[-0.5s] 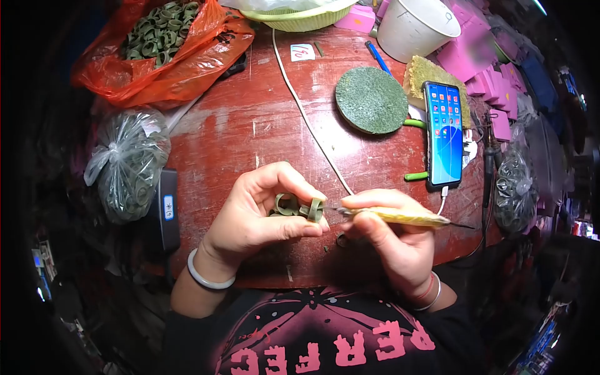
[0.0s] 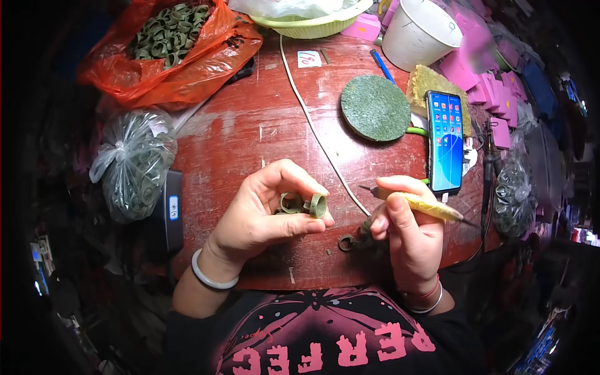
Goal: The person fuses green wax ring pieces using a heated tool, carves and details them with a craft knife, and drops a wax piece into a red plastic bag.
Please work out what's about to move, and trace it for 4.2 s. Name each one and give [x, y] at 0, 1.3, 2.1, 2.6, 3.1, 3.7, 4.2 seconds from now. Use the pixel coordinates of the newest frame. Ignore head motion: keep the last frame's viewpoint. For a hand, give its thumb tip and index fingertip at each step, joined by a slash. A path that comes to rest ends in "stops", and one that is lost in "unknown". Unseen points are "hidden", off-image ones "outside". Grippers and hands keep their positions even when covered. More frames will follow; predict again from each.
yellow-handled craft knife: [419, 205] [372, 244] [372, 252] [395, 232] [389, 235] [409, 242] [407, 244]
green wax ring: [318, 206] [324, 208] [325, 202] [309, 200] [305, 199] hidden hidden
green wax ring: [346, 244] hidden [346, 241] [347, 219] [338, 215] [328, 214] [325, 209]
left hand: [320, 229]/[312, 190] [323, 236]/[328, 198] [327, 219]/[328, 189] [328, 237]/[331, 198] [327, 229]/[333, 198] [322, 234]/[333, 200] [320, 229]/[326, 194]
right hand: [393, 201]/[380, 185] [335, 225]/[335, 205] [355, 249]/[357, 227] [352, 227]/[358, 206] [354, 225]/[356, 206] [370, 245]/[377, 215] [362, 246]/[369, 219]

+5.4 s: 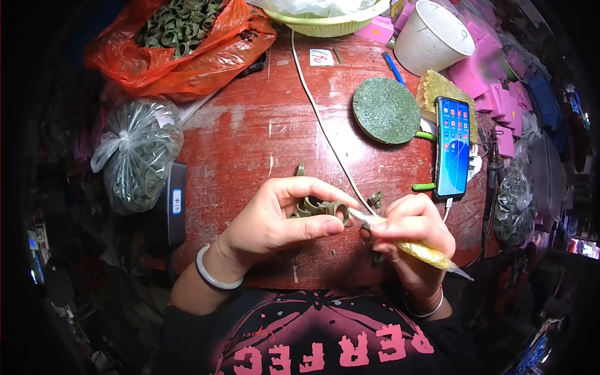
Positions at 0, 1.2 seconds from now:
yellow-handled craft knife: [415, 248] [417, 265]
handful of green wax rings: [310, 207] [211, 150]
left hand: [339, 226]/[347, 202] [197, 99]/[222, 103]
right hand: [366, 250]/[374, 230] [384, 252]/[388, 238]

